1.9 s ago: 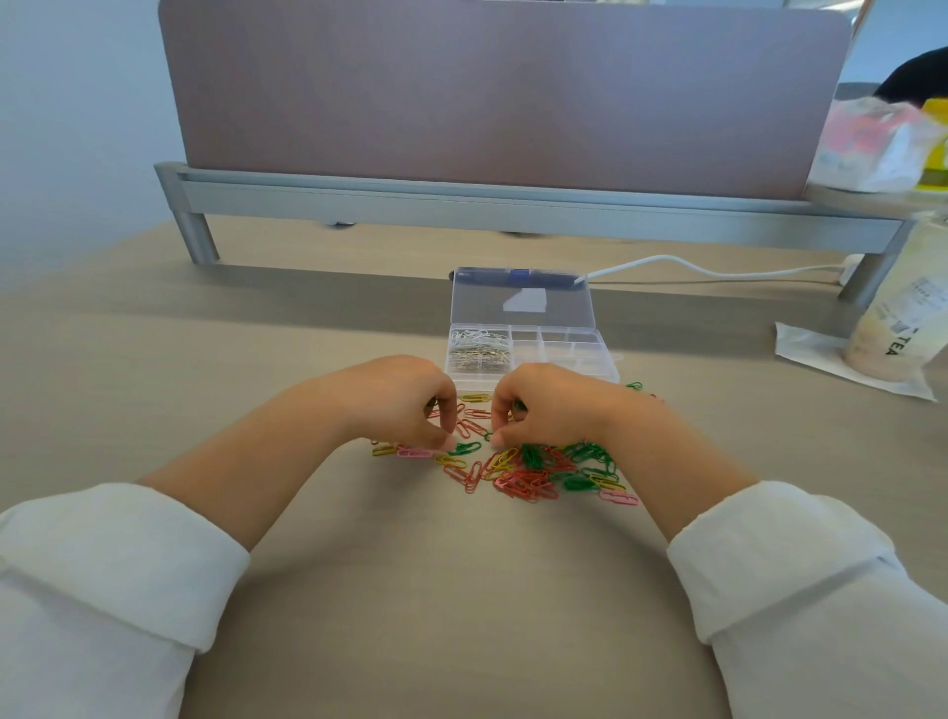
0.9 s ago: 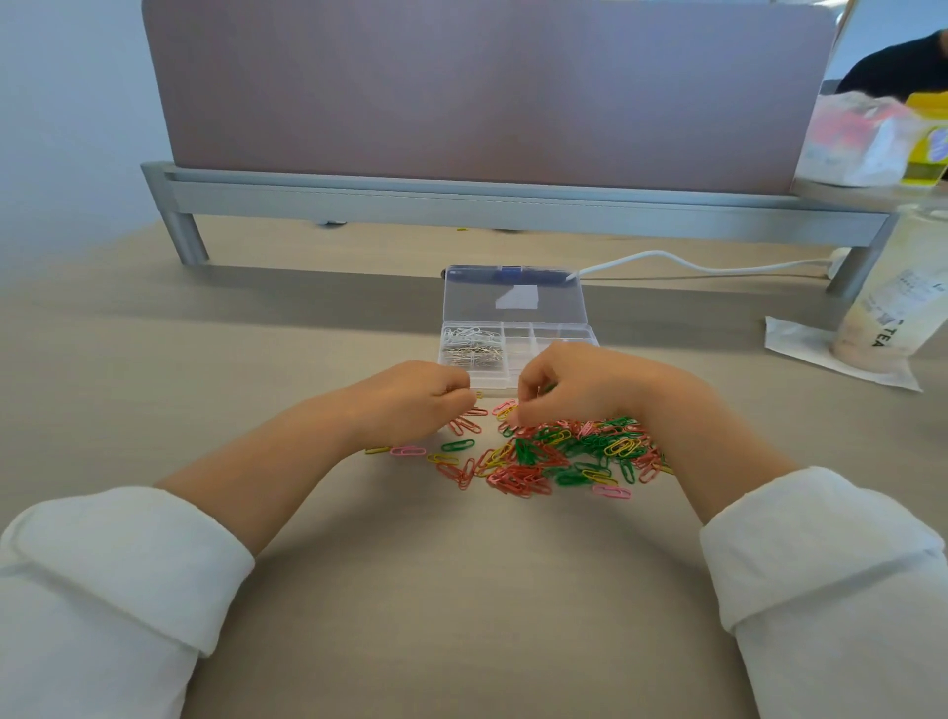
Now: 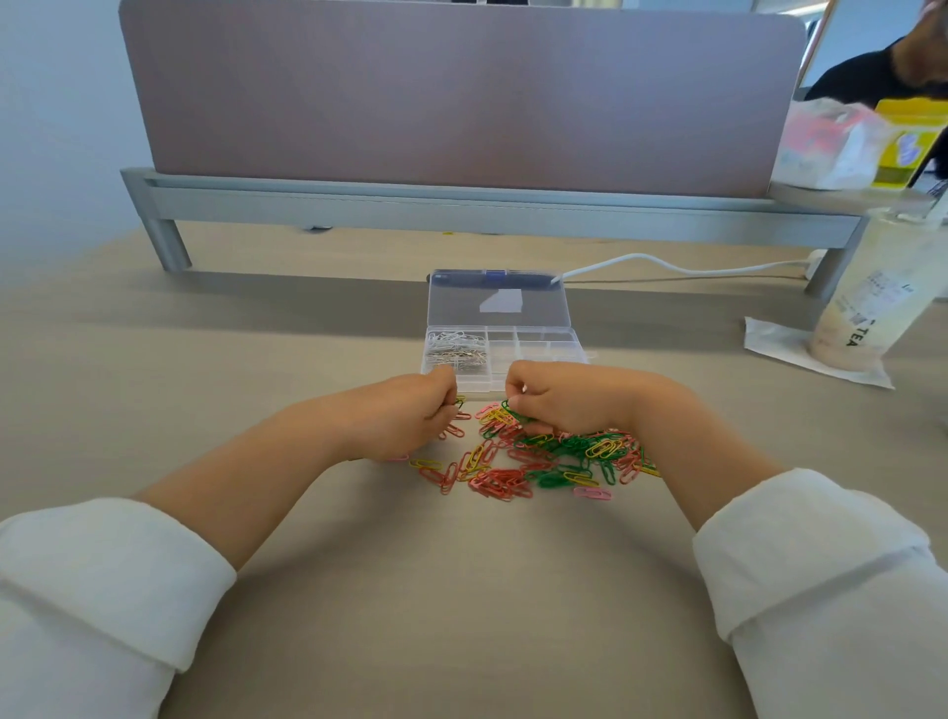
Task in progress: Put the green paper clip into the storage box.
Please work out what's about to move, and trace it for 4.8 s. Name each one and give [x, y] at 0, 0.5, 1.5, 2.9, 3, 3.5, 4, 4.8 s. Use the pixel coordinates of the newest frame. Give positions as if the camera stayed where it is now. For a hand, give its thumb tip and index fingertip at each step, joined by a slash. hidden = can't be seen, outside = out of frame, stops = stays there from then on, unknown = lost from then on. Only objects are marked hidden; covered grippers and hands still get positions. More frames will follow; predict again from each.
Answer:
bunch of green paper clips: hidden hidden [564, 399] hidden hidden [604, 412] [611, 411] [622, 411]
bunch of green paper clips: hidden hidden hidden hidden [502, 396] [533, 388] hidden hidden
left hand: [456, 402]/[442, 414] [512, 386]/[484, 418] [480, 413]/[483, 404] [490, 398]/[476, 407] [500, 393]/[487, 409] [535, 378]/[561, 375] [561, 392]/[517, 422] [559, 427]/[547, 424]
right hand: [509, 398]/[511, 408] [518, 368]/[562, 406] [529, 427]/[529, 424] [524, 370]/[571, 418] [532, 376]/[559, 415] [570, 451]/[565, 438] [574, 396]/[583, 415] [568, 432]/[559, 431]

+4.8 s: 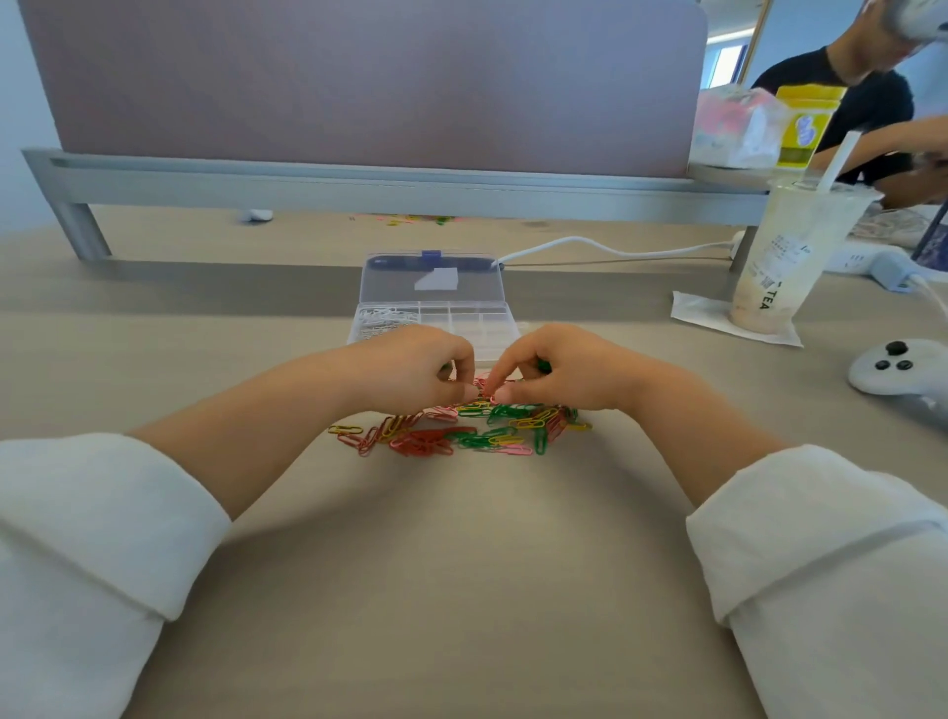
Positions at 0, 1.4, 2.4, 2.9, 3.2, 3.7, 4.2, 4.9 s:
left hand: [482, 386]/[470, 384] [485, 395]/[466, 394] [473, 351]/[500, 361] [508, 342]/[469, 383] [501, 396]/[491, 391] [490, 391]/[484, 388] [497, 409]/[500, 397] [485, 355]/[470, 372]
right hand: [491, 390]/[483, 391] [536, 358]/[546, 381] [535, 351]/[515, 364] [521, 379]/[515, 373] [524, 378]/[528, 377] [531, 351]/[519, 359] [530, 357]/[539, 374] [499, 344]/[545, 390]

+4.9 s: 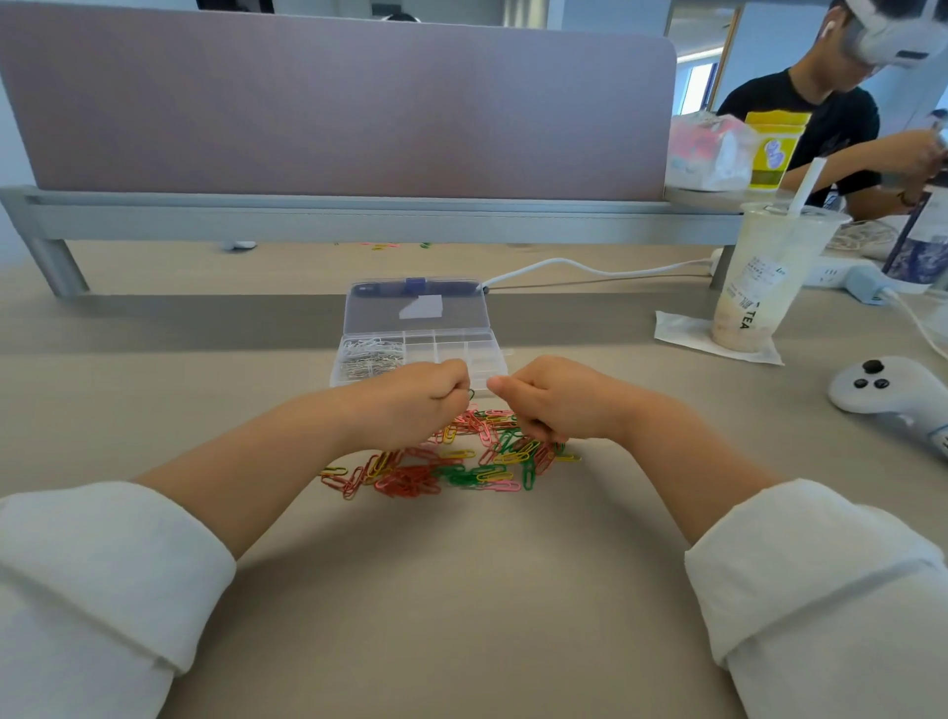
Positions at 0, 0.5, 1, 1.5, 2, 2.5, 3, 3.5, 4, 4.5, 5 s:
bunch of green paper clips: hidden [519, 419] [517, 418] [515, 420] [515, 408] [549, 414] [591, 392] [587, 405] [578, 401] [573, 405] [566, 410]
bunch of green paper clips: [470, 394] hidden hidden hidden [436, 413] [475, 390] [525, 378] [526, 382] [510, 393] [494, 404] [478, 415]
left hand: [470, 388]/[456, 407] [453, 387]/[464, 416] [474, 385]/[435, 433] [471, 474]/[462, 444] [466, 427]/[463, 429] [478, 394]/[464, 419] [513, 376]/[503, 397] [518, 386]/[498, 407] [507, 393]/[485, 408] [488, 411]/[479, 394] [473, 403]/[480, 393]
right hand: [484, 377]/[531, 424] [484, 466]/[481, 458] [481, 465]/[486, 457] [482, 466]/[487, 456] [484, 421]/[496, 426] [509, 376]/[532, 410] [546, 403]/[550, 413] [549, 430]/[554, 429] [555, 405]/[529, 416] [527, 385]/[584, 417] [516, 439]/[528, 438]

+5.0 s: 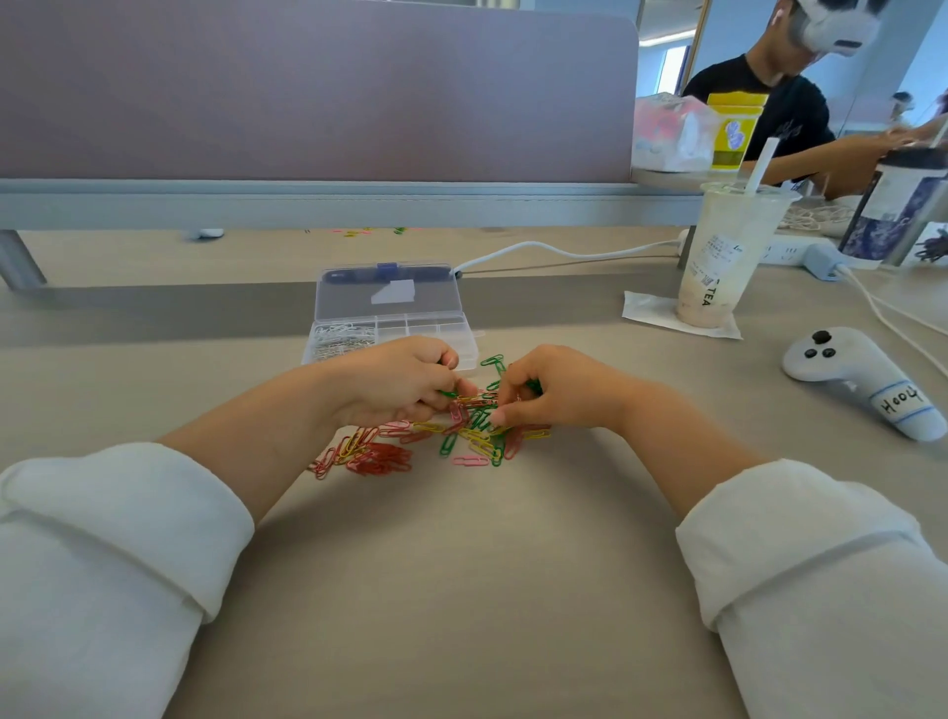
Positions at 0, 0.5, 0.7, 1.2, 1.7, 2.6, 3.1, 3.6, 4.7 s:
bunch of green paper clips: [533, 387] [526, 385] [523, 388] [516, 387] [527, 387] [548, 388] [551, 380] [554, 371] [541, 381]
bunch of green paper clips: [447, 394] [446, 368] hidden hidden hidden hidden hidden hidden hidden
left hand: [443, 383]/[448, 372] [459, 369]/[471, 397] [482, 343]/[449, 393] [468, 434]/[441, 424] [454, 411]/[444, 413] [478, 347]/[487, 373] [500, 406]/[492, 398] [508, 414]/[492, 404] [524, 368]/[477, 407]
right hand: [486, 416]/[497, 416] [489, 415]/[483, 405] [484, 416]/[473, 406] [482, 394]/[487, 402] [516, 374]/[492, 390] [508, 425]/[513, 418] [532, 369]/[519, 376] [509, 401]/[515, 398] [514, 396]/[517, 390]

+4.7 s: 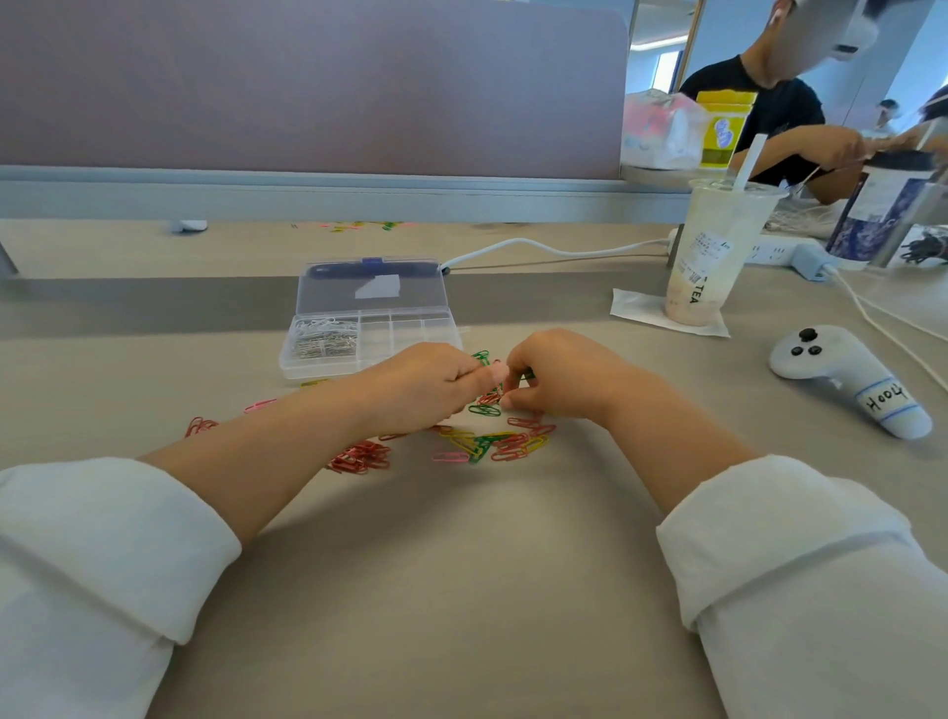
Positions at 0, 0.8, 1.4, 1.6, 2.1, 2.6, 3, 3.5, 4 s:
bunch of green paper clips: hidden [452, 393] [447, 372] [446, 365] hidden hidden hidden hidden hidden
left hand: [507, 363]/[458, 402] [488, 429]/[478, 421] [469, 377]/[457, 384] [453, 361]/[471, 372] [463, 336]/[424, 380] [451, 346]/[464, 371] [460, 394]/[456, 387] [438, 402]/[427, 395] [465, 403]/[465, 394]
right hand: [497, 392]/[501, 385] [500, 354]/[504, 356] [482, 340]/[527, 374] [479, 364]/[508, 403] [477, 390]/[491, 400] [507, 367]/[483, 384] [474, 410]/[482, 404] [479, 379]/[491, 379] [490, 372]/[472, 378]

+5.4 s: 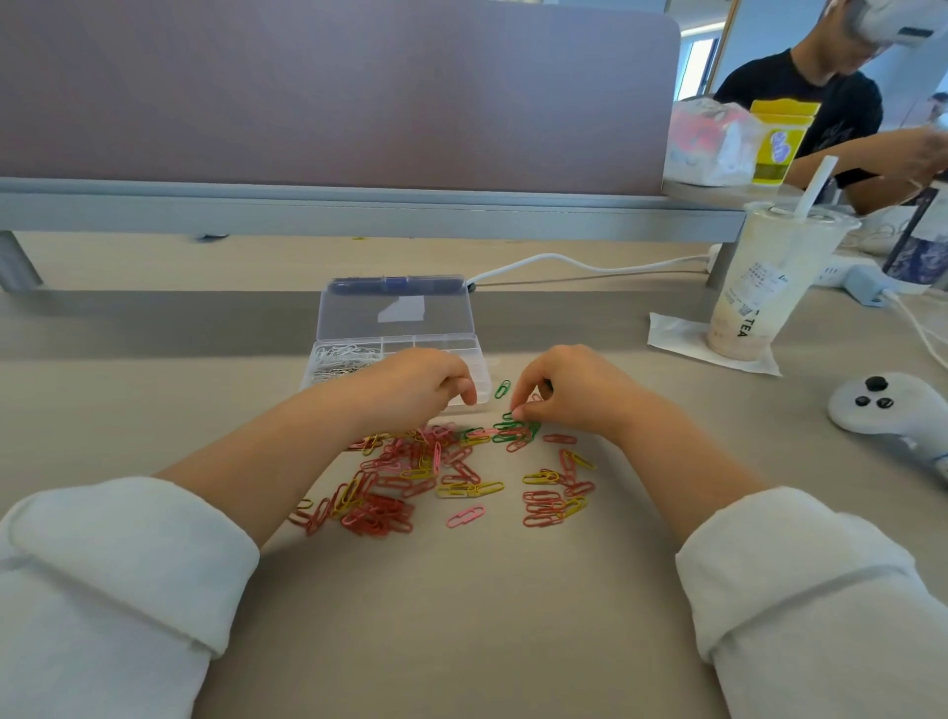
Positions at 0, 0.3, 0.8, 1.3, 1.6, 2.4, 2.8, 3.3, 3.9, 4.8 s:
bunch of green paper clips: [545, 388] hidden hidden hidden [569, 395] [555, 399] hidden hidden hidden [547, 398]
bunch of green paper clips: hidden hidden [481, 400] [477, 386] [482, 386] [493, 385] [499, 384] [484, 381] [466, 377] hidden
green paper clip: [502, 388] [502, 388] [502, 388] [502, 388] [502, 388] [502, 388] [502, 388] [502, 388] [516, 373] hidden
left hand: [465, 368]/[475, 395] [476, 398]/[475, 413] [480, 398]/[467, 403] [492, 380]/[490, 385] [502, 355]/[514, 376] [506, 417]/[503, 410] [494, 380]/[487, 387] [489, 365]/[486, 383] [478, 374]/[490, 374] [484, 412]/[487, 410]
right hand: [508, 408]/[504, 404] [516, 388]/[518, 398] [521, 374]/[507, 398] [515, 377]/[544, 416] [533, 434]/[524, 429] [531, 410]/[533, 420] [539, 378]/[518, 379] [514, 345]/[528, 382] [516, 366]/[520, 377] [507, 426]/[510, 426]

